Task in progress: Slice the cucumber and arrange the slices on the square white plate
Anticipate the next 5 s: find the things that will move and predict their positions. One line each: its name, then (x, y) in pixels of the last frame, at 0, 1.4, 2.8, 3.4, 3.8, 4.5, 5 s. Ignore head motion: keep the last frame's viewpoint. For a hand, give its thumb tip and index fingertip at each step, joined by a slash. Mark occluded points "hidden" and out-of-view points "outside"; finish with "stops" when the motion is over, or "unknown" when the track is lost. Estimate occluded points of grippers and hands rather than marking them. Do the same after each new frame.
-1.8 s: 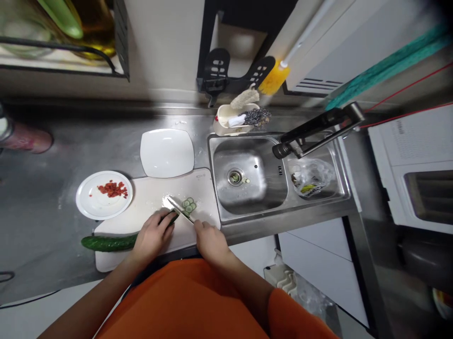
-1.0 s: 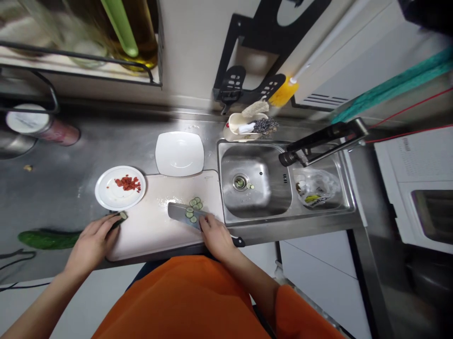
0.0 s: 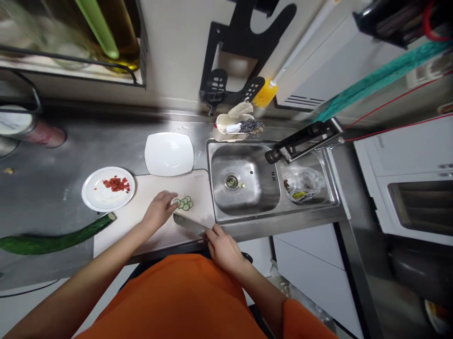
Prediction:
kitchen knife: (194, 225) (169, 219) (176, 226) (178, 226) (183, 229) (183, 228) (183, 225)
cucumber slice: (175, 201) (156, 203) (157, 204) (147, 202) (141, 201) stops
cucumber slice: hidden hidden hidden hidden hidden (179, 206) (159, 209)
left hand: (178, 203)/(179, 197) (153, 208)/(154, 202) (152, 207)/(154, 206) (145, 203)/(147, 197) (179, 206)/(182, 204) (176, 206)/(178, 208) (159, 206)/(165, 206)
right hand: (211, 240)/(207, 238) (186, 236)/(179, 230) (196, 247)/(188, 240) (199, 245)/(191, 239) (203, 244)/(194, 241) (203, 244)/(195, 240) (200, 241)/(195, 237)

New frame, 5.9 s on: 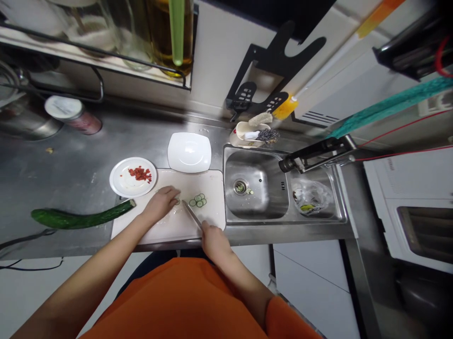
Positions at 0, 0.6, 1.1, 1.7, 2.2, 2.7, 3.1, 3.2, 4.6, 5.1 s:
kitchen knife: (194, 216) (187, 214) (186, 213) (196, 219) (196, 218) (202, 223) (202, 223) (202, 222) (189, 214) (188, 213)
cucumber slice: (178, 202) (177, 201) (177, 201) (177, 201) (162, 193) stops
cucumber slice: hidden (192, 202) (192, 202) (192, 202) (192, 202) (193, 203) (190, 202) (187, 203) (180, 201) (180, 201)
left hand: (177, 198)/(181, 195) (176, 205)/(177, 203) (176, 205)/(176, 203) (175, 203)/(177, 202) (158, 194)/(159, 191) (192, 203)/(195, 200) (189, 203)/(191, 204) (185, 203)/(188, 203) (178, 206)/(180, 203) (178, 205)/(180, 203)
right hand: (208, 234)/(203, 229) (204, 230)/(198, 227) (202, 231)/(196, 227) (215, 239)/(206, 235) (214, 237)/(206, 234) (222, 242)/(214, 239) (222, 242)/(214, 239) (221, 241)/(214, 238) (206, 229)/(200, 227) (206, 232)/(199, 229)

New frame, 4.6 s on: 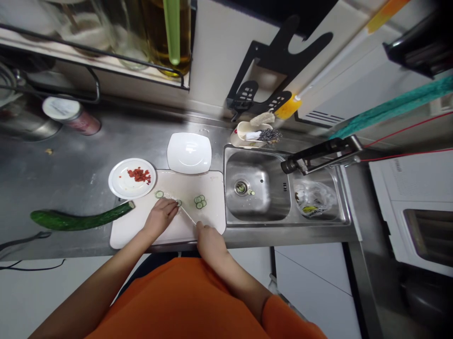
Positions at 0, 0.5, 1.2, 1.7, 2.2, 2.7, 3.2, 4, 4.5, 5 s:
kitchen knife: (188, 216) (188, 215) (196, 222) (197, 222) (198, 226) (199, 224) (194, 217) (188, 213) (194, 220) (195, 220)
cucumber slice: (179, 202) (179, 203) (170, 199) (165, 197) (160, 194) (160, 194) (160, 194) (160, 194) (160, 194) hidden
cucumber slice: hidden hidden hidden hidden hidden (188, 200) (178, 201) (179, 201) (179, 203) (161, 194)
left hand: (177, 208)/(179, 205) (177, 207)/(179, 204) (166, 201)/(169, 202) (168, 194)/(170, 189) (200, 205)/(200, 205) (187, 200)/(183, 202) (176, 203)/(177, 200) (177, 204)/(178, 201) (176, 203)/(176, 204) (157, 196)/(156, 195)
right hand: (205, 232)/(199, 230) (205, 235)/(198, 231) (216, 243)/(207, 238) (217, 242)/(208, 239) (217, 244)/(209, 241) (218, 244)/(209, 239) (212, 238)/(205, 230) (204, 233)/(197, 229) (212, 240)/(203, 236) (214, 242)/(205, 237)

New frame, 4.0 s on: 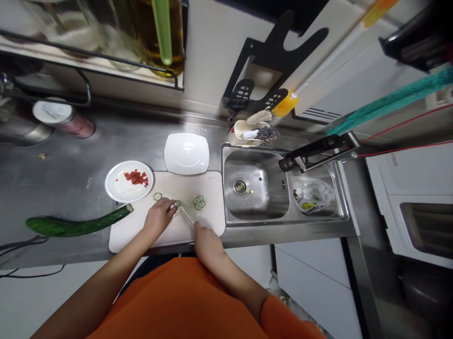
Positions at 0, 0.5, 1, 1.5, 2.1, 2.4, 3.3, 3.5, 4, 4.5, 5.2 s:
kitchen knife: (187, 215) (193, 221) (194, 221) (195, 225) (196, 225) (196, 222) (186, 215) (186, 215) (186, 215) (193, 221) (193, 222)
cucumber slice: (178, 202) (178, 204) (159, 196) (158, 197) (158, 197) (158, 197) (158, 197) (158, 197) (158, 197) (158, 197) hidden
cucumber slice: hidden hidden hidden hidden (197, 202) (178, 202) (178, 202) (178, 201) (177, 202) (178, 202) hidden
left hand: (175, 205)/(176, 202) (175, 205)/(175, 206) (155, 198)/(155, 197) (192, 203)/(194, 201) (194, 205)/(195, 206) (177, 201)/(176, 202) (175, 205)/(175, 201) (175, 205)/(175, 201) (175, 205)/(175, 201) (173, 204)/(171, 207) (167, 197)/(166, 194)
right hand: (204, 234)/(197, 230) (212, 240)/(203, 236) (214, 242)/(205, 237) (214, 241)/(207, 240) (214, 241)/(207, 240) (216, 244)/(207, 238) (202, 233)/(197, 229) (202, 232)/(196, 229) (201, 234)/(195, 228) (212, 242)/(203, 236) (214, 242)/(205, 237)

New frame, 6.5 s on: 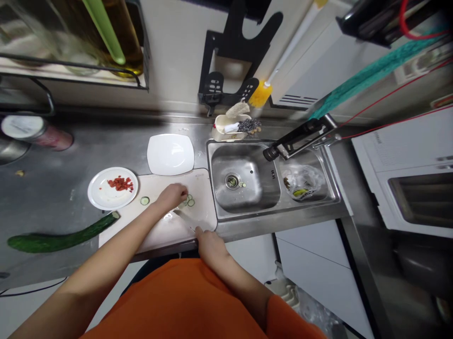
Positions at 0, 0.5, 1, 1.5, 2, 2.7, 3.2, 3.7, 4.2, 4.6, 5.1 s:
kitchen knife: (185, 222) (186, 222) (186, 221) (185, 220) (184, 218) (177, 217) (176, 214) (185, 221) (186, 221) stops
cucumber slice: hidden hidden (188, 197) (167, 205) (167, 204) (167, 203) (167, 203) (167, 204) (164, 204) (146, 200) (145, 200)
left hand: (185, 195)/(186, 197) (186, 199)/(190, 198) (185, 199)/(186, 200) (166, 204)/(169, 205) (164, 203)/(169, 200) (166, 208)/(168, 207) (166, 208)/(168, 207) (166, 206)/(169, 200) (159, 207)/(159, 208) (143, 202)/(143, 202) (154, 198)/(156, 193)
right hand: (206, 238)/(199, 236) (207, 238)/(199, 235) (207, 238)/(199, 235) (206, 238)/(198, 233) (202, 236)/(196, 231) (195, 231)/(189, 229) (193, 231)/(187, 228) (206, 240)/(198, 236) (207, 240)/(198, 234) (207, 239)/(198, 234) (211, 241)/(201, 235)

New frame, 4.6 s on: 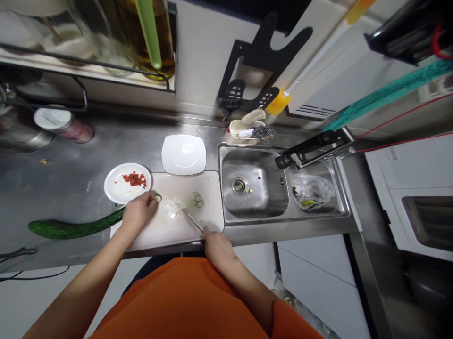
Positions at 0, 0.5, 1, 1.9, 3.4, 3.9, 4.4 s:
kitchen knife: (195, 222) (197, 223) (200, 227) (200, 226) (186, 217) (185, 216) (192, 223)
cucumber slice: hidden hidden (200, 204) hidden (177, 204) stops
left hand: (155, 200)/(154, 199) (166, 197)/(167, 192) (200, 204)/(201, 205) (200, 204)/(200, 205) (174, 207)/(175, 204) (174, 207)/(175, 204) (174, 207)/(174, 210)
right hand: (214, 241)/(205, 236) (218, 244)/(209, 238) (219, 246)/(211, 241) (219, 244)/(211, 240) (203, 234)/(197, 230) (202, 235)/(195, 232) (213, 243)/(204, 238)

